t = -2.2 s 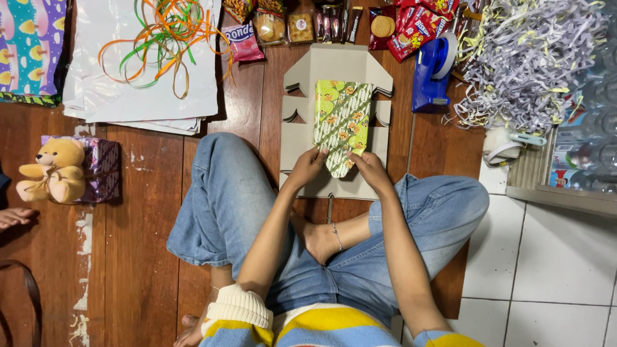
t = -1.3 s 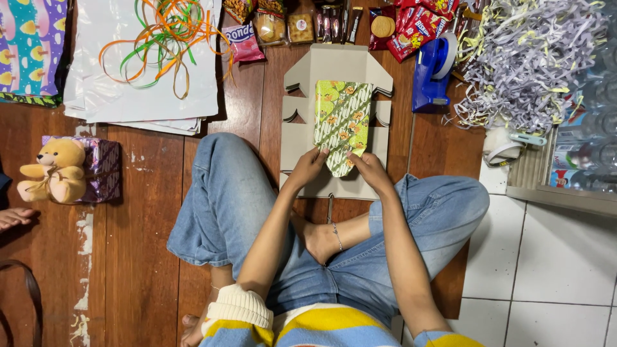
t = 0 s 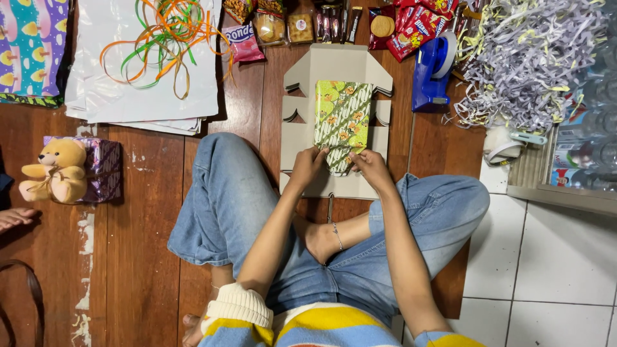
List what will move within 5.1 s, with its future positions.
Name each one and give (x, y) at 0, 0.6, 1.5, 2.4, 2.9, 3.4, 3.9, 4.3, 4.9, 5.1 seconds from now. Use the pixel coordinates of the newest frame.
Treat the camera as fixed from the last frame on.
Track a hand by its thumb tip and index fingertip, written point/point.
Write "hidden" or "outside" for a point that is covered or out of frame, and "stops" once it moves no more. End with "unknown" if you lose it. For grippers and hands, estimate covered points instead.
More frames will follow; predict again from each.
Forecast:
box wrapped in green patterned paper: (343, 120) (343, 120) (342, 115) (341, 114) (342, 114) (341, 114) (340, 116) (343, 116) (344, 161) (344, 155)
left hand: (328, 149)/(320, 162) (320, 147)/(318, 152) (327, 151)/(323, 155) (327, 147)/(319, 156) (327, 147)/(319, 154) (324, 151)/(317, 151) (309, 149)/(306, 123) (319, 152)/(316, 125) (321, 185)/(322, 168) (319, 173)/(326, 165)
right hand: (350, 154)/(349, 155) (364, 153)/(365, 151) (355, 146)/(354, 148) (347, 148)/(347, 148) (346, 149)/(351, 154) (347, 148)/(355, 153) (359, 154)/(364, 146) (367, 151)/(375, 135) (370, 187)/(370, 170) (368, 172)/(365, 174)

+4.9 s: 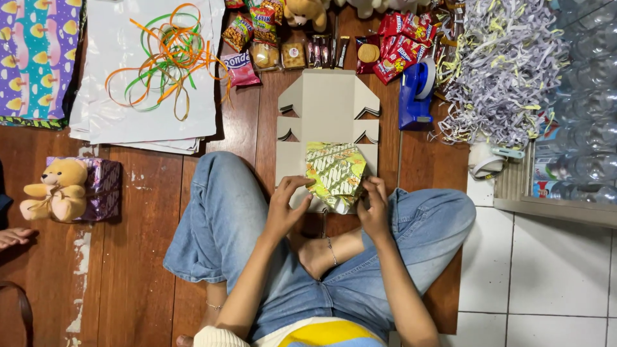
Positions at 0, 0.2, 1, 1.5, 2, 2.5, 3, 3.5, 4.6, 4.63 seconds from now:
left hand: (313, 196)/(314, 180) (311, 185)/(317, 177) (317, 174)/(315, 178) (322, 173)/(316, 168) (319, 168)/(318, 176) (319, 168)/(317, 160) (317, 168)/(317, 163) (312, 180)/(303, 167) (314, 168)/(313, 171) (316, 169)/(313, 167)
right hand: (361, 199)/(360, 183) (358, 184)/(355, 186) (349, 173)/(353, 173) (350, 172)/(352, 164) (350, 172)/(353, 168) (351, 168)/(358, 164) (349, 174)/(362, 162) (357, 183)/(356, 171) (356, 168)/(359, 162) (356, 168)/(359, 162)

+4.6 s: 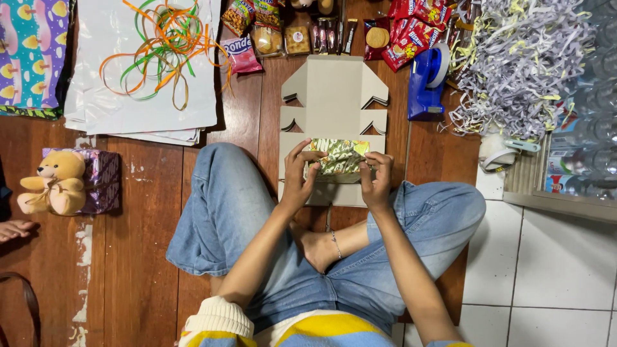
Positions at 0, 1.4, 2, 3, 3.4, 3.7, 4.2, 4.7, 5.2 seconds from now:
box wrapped in green patterned paper: (339, 157) (336, 158) (338, 158) (339, 162) (345, 161) (344, 161) (340, 123) stops
left hand: (321, 164)/(319, 162) (338, 169)/(323, 160) (329, 159)/(323, 156) (336, 169)/(336, 144) (331, 177)/(336, 147) (330, 179)/(334, 146) (331, 147)/(342, 134) (339, 165)/(339, 151) (339, 157)/(336, 150)
right hand: (363, 162)/(366, 156) (353, 158)/(359, 170) (352, 155)/(359, 159) (356, 153)/(345, 144) (343, 167)/(344, 145) (348, 181)/(344, 143) (350, 158)/(346, 136) (351, 165)/(345, 160) (343, 158)/(347, 154)

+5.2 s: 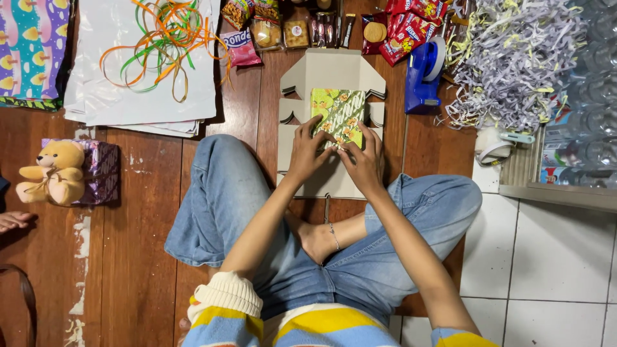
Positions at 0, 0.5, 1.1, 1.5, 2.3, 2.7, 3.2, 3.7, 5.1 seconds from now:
box wrapped in green patterned paper: (337, 119) (337, 118) (337, 123) (337, 123) (337, 170) (338, 166) (341, 165) (337, 164) (340, 159)
left hand: (336, 148)/(333, 141) (336, 148)/(333, 141) (305, 147)/(301, 120) (309, 152)/(311, 123) (312, 174)/(310, 150) (317, 169)/(316, 148) (319, 164)/(330, 154) (329, 173)/(327, 165) (330, 161)/(318, 155)
right hand: (340, 148)/(344, 145) (340, 146)/(343, 137) (364, 155)/(357, 127) (360, 156)/(354, 127) (365, 179)/(360, 156) (363, 173)/(352, 147) (368, 171)/(354, 161) (351, 181)/(354, 172) (353, 167)/(355, 163)

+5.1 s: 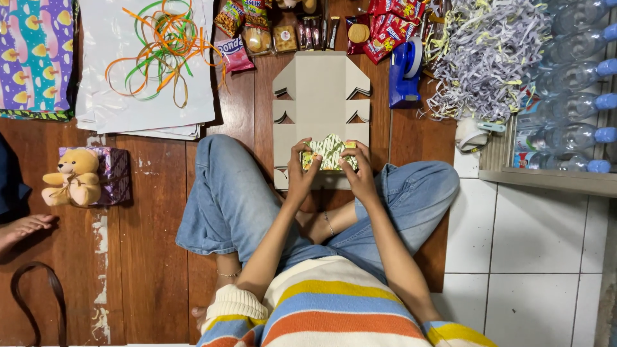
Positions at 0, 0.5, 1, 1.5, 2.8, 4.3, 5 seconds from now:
box wrapped in green patterned paper: (329, 154) (328, 153) (328, 154) (329, 157) (320, 122) stops
left hand: (319, 157)/(309, 151) (321, 157)/(330, 143) (329, 163)/(328, 140) (325, 177)/(327, 145) (319, 155)/(321, 144) (322, 142)/(311, 119) (322, 141)/(311, 119)
right hand: (340, 160)/(342, 157) (344, 156)/(335, 141) (343, 154)/(335, 141) (334, 177)/(334, 142) (335, 152)/(325, 148) (415, 95)/(415, 99) (394, 123)/(395, 124)

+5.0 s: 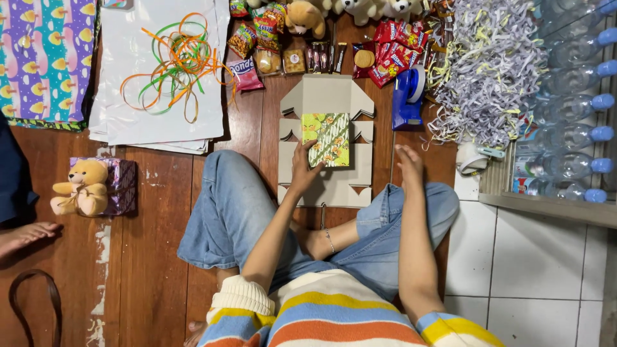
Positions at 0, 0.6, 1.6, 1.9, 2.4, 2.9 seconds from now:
right hand: (396, 145)/(397, 146) (336, 160)/(336, 160) (329, 164)/(332, 155) (328, 165)/(338, 144) (329, 164)/(329, 153) (330, 162)/(352, 135)

